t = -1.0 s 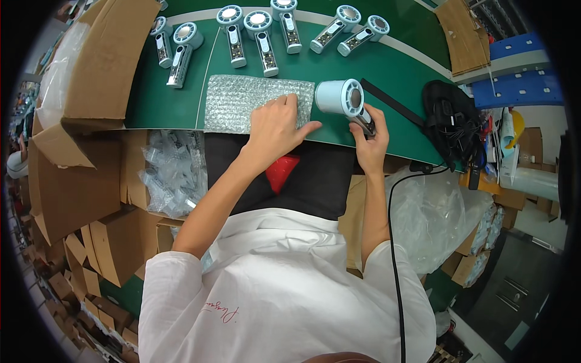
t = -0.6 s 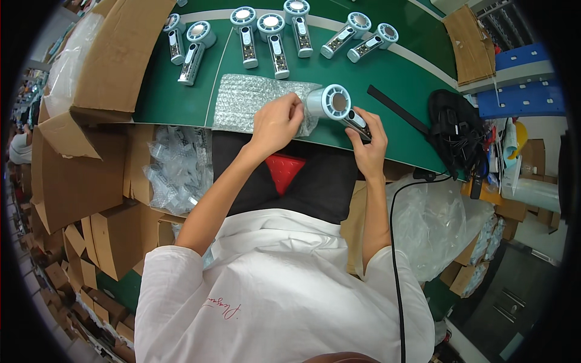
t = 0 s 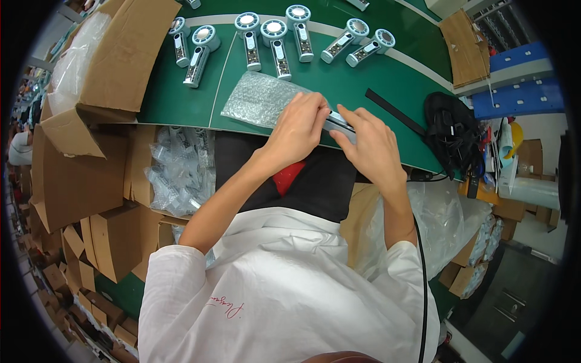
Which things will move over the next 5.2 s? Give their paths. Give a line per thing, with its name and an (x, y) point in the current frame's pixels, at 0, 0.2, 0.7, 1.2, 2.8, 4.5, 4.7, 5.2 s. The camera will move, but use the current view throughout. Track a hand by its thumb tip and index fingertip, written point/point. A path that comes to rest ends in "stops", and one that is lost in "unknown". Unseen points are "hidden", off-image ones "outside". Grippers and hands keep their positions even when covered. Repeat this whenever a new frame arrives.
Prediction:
light blue handheld fan: (329, 120) (336, 130) (345, 150) (364, 166) (424, 108) stops
clear bubble wrap bag: (271, 103) (276, 102) (330, 102) (352, 171) (423, 109) stops
stack of bubble wrap bags: hidden hidden hidden hidden (68, 72) (322, 105) (329, 110) (320, 112)
left hand: (321, 110)/(318, 113) (320, 129)/(319, 130) (330, 174)/(330, 175) (324, 127)/(325, 123) unknown
right hand: (344, 135)/(346, 111) (353, 139)/(355, 120) (369, 160)/(363, 143) (399, 158)/(404, 154) (420, 147)/(431, 145) (341, 138)/(361, 97) (350, 144)/(364, 98) (350, 134)/(380, 91)

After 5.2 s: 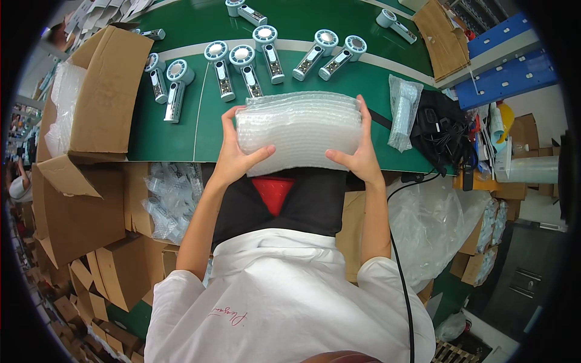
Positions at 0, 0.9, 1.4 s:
stack of bubble wrap bags: (298, 132) (315, 129) (314, 123)
light blue handheld fan: (395, 25) (404, 30) (434, 51)
left hand: (273, 149)/(249, 109) (348, 146)/(334, 140) (345, 153)/(333, 143)
right hand: (330, 149)/(356, 100) (410, 41)/(415, 31) (432, 60)/(425, 62)

